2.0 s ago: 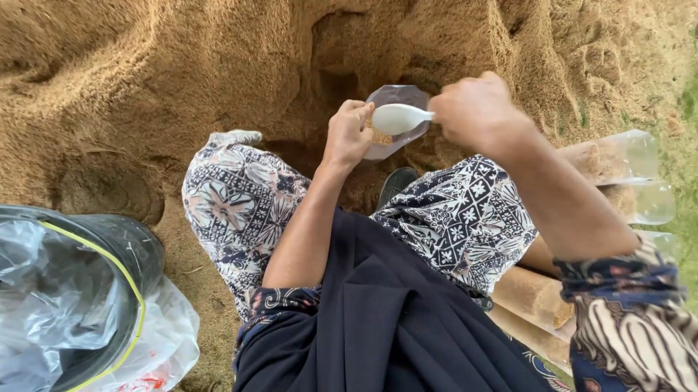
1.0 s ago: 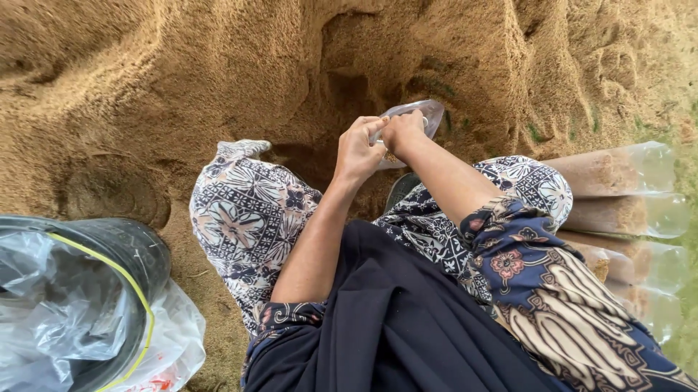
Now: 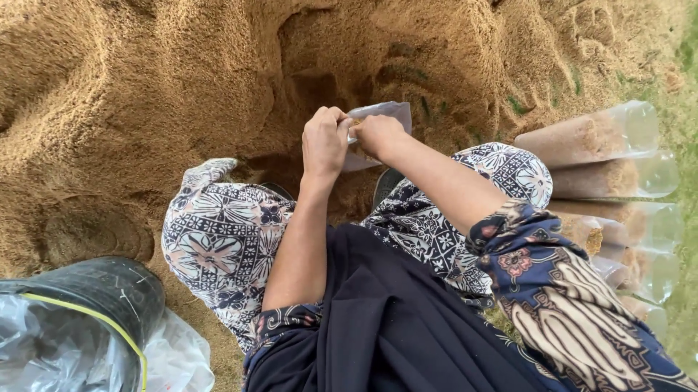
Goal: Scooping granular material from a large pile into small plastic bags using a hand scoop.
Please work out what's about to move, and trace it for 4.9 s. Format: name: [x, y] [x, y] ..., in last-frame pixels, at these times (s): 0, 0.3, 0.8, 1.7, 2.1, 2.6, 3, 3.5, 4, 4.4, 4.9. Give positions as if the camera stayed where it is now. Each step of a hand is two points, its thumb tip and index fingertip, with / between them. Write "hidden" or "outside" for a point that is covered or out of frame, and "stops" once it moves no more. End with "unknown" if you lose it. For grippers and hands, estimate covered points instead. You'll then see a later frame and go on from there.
white plastic scoop: [352, 136] [355, 141] [384, 135] [381, 131] [390, 138] [354, 136] [373, 129] [417, 113] [392, 125] [396, 150] [426, 71]
clear plastic bag of grains: [376, 128] [372, 131] [370, 143] [369, 145] [370, 139] [369, 134] [371, 139] [371, 145] [368, 143] [372, 147] [383, 149]
left hand: [349, 123]/[346, 126] [356, 128]/[353, 129] [341, 123]/[340, 95] [348, 140]/[343, 133] [344, 126]/[355, 118] [344, 134]/[365, 128] [363, 122]/[365, 125] [348, 125]/[369, 122] [344, 103]/[345, 101] [346, 155]/[349, 134] [360, 137]/[368, 129]
right hand: [366, 137]/[366, 140] [358, 154]/[361, 154] [404, 148]/[415, 150] [403, 141]/[402, 145] [419, 148]/[407, 136] [355, 146]/[361, 145] [355, 150]/[363, 150] [411, 145]/[414, 150] [402, 135]/[401, 135] [431, 154]/[425, 151] [459, 86]/[443, 74]

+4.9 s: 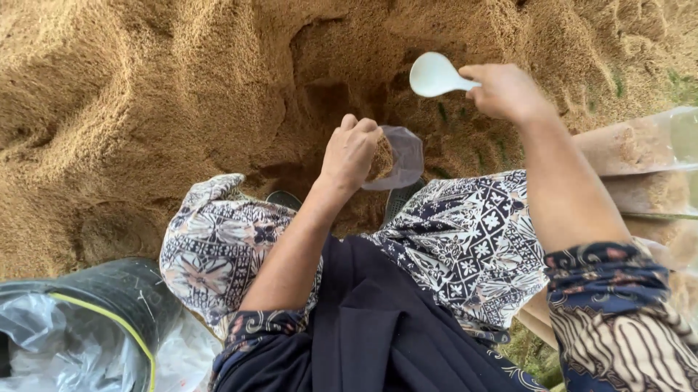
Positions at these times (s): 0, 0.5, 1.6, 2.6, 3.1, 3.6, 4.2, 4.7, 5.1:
white plastic scoop: [440, 76] [424, 75] [377, 69] [402, 99] [401, 121] [361, 92] [364, 71] [409, 136] [392, 129]
clear plastic bag of grains: [392, 158] [383, 156] [384, 151] [382, 154] [384, 157] [359, 146] [383, 148] [397, 159] [391, 153]
left hand: [368, 146]/[377, 137] [349, 148]/[364, 131] [355, 149]/[364, 124] [352, 150]/[353, 119] [369, 177]/[378, 154] [371, 176]/[378, 145] [365, 148]/[369, 140] [361, 151]/[369, 128] [359, 153]/[366, 126]
right hand: [474, 92]/[458, 79] [448, 86]/[440, 78] [401, 85]/[393, 61] [453, 91]/[441, 90] [425, 120]/[420, 117] [359, 92]/[363, 87] [392, 76]/[389, 63] [452, 142]/[441, 126] [434, 131]/[417, 128]

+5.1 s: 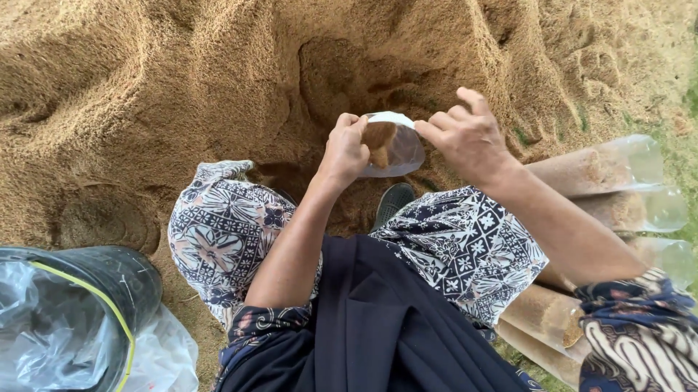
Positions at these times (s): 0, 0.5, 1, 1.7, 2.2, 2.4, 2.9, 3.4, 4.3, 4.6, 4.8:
white plastic scoop: [394, 120] [417, 83] [361, 84] [374, 56] [411, 131] [392, 116] [417, 92] [349, 99] [417, 91] [397, 128] [372, 128]
clear plastic bag of grains: [388, 147] [384, 143] [364, 131] [383, 138] [391, 152] [388, 144] [386, 143] [359, 130] [383, 134] [381, 142] [374, 141]
left hand: [359, 145]/[366, 120] [368, 154]/[377, 128] [368, 158]/[377, 124] [365, 137]/[372, 119] [355, 144]/[367, 119] [355, 140]/[370, 115] [372, 152]/[382, 122] [371, 150]/[379, 118] [348, 133]/[366, 109] [375, 129]/[373, 117] [358, 134]/[364, 108]
right hand: [433, 124]/[416, 121] [446, 83]/[439, 78] [365, 96]/[364, 81] [402, 73]/[392, 59] [447, 135]/[432, 130] [430, 126]/[416, 126] [445, 97]/[443, 91] [352, 98]/[357, 95] [459, 103]/[447, 88] [427, 125]/[417, 120] [410, 125]/[405, 125]

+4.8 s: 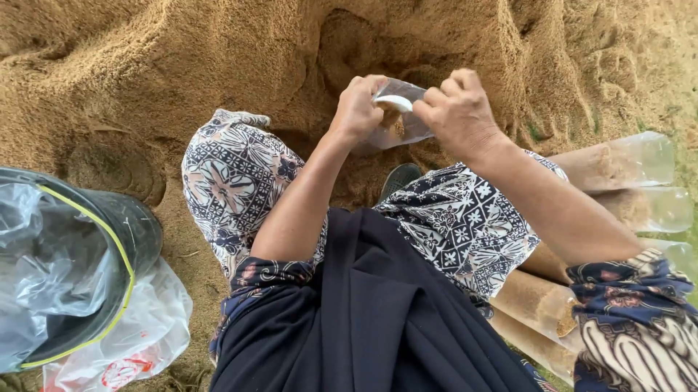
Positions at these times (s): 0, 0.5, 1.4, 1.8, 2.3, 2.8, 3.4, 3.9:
white plastic scoop: [395, 103] [392, 127] [383, 133] [404, 108] [386, 124] [395, 109] [414, 102] [400, 97]
clear plastic bag of grains: [395, 120] [402, 114] [396, 112] [397, 125] [393, 117] [393, 124] [397, 117] [388, 133]
left hand: [379, 111]/[388, 85] [377, 126]/[376, 133] [375, 125]/[374, 137] [391, 105]/[377, 95] [384, 107]/[381, 108] [373, 101]/[373, 98] [371, 98]/[385, 93] [373, 124]/[368, 126]
right hand: [434, 104]/[429, 102] [411, 117]/[412, 114] [396, 132]/[396, 130] [431, 107]/[426, 104] [391, 126]/[388, 124] [423, 116]/[423, 114] [436, 140]/[422, 126] [431, 116]/[420, 119]

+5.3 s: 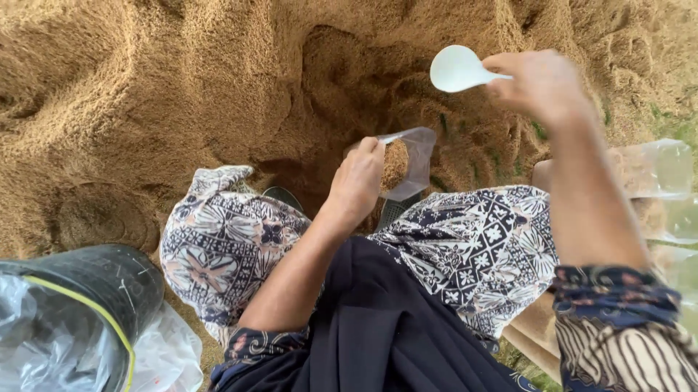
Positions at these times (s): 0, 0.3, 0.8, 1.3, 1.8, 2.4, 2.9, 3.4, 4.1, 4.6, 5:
white plastic scoop: [462, 70] [418, 103] [378, 78] [350, 72] [381, 64] [412, 152] [452, 59] [371, 130] [359, 75] [382, 57] [435, 117]
clear plastic bag of grains: [401, 163] [390, 141] [376, 93] [370, 106] [394, 165] [399, 190] [390, 177] [357, 125] [357, 125] [396, 165] [408, 181]
left hand: [375, 163]/[378, 151] [366, 173]/[382, 146] [374, 162]/[380, 137] [370, 163]/[382, 138] [380, 175]/[387, 139] [380, 162]/[386, 143] [371, 156]/[372, 152] [433, 169]/[437, 135] [372, 152]/[382, 114] [357, 160]/[368, 127] [388, 165]/[394, 149]
right hand: [496, 92]/[489, 60] [436, 108]/[433, 101] [389, 84]/[388, 77] [353, 76]/[354, 66] [409, 77]/[402, 53] [445, 159]/[427, 149] [510, 74]/[486, 58] [397, 124]/[391, 119] [360, 75]/[360, 68] [408, 75]/[403, 52] [464, 130]/[455, 114]

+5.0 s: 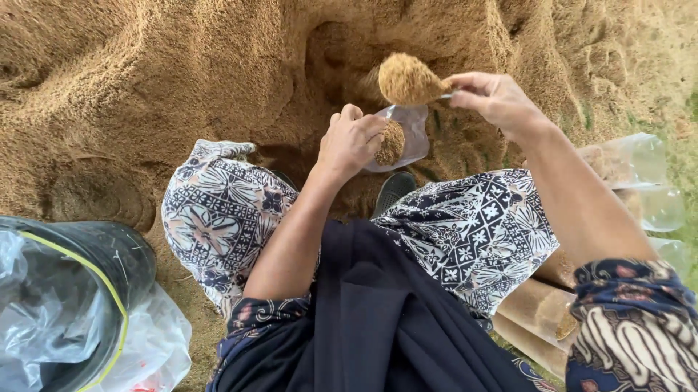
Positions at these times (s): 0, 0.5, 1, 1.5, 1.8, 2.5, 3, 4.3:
white plastic scoop: [422, 87] [418, 121] [425, 39] [384, 60] [358, 66] [360, 53] [416, 121] hidden
clear plastic bag of grains: [395, 139] [399, 144] [388, 132] [370, 102] [359, 90] [386, 117] [379, 155] [354, 137]
left hand: [377, 137]/[383, 122] [369, 135]/[361, 118] [367, 139]/[366, 120] [374, 145]/[377, 129] [373, 140]/[374, 123] [366, 123]/[362, 116] [350, 131]/[345, 151] [356, 138]/[362, 149]
right hand: [450, 100]/[442, 86] [455, 130]/[440, 121] [480, 54]/[462, 46] [403, 81]/[398, 71] [369, 75]/[364, 67] [388, 71]/[376, 56] [463, 130]/[446, 122] [371, 145]/[376, 142]

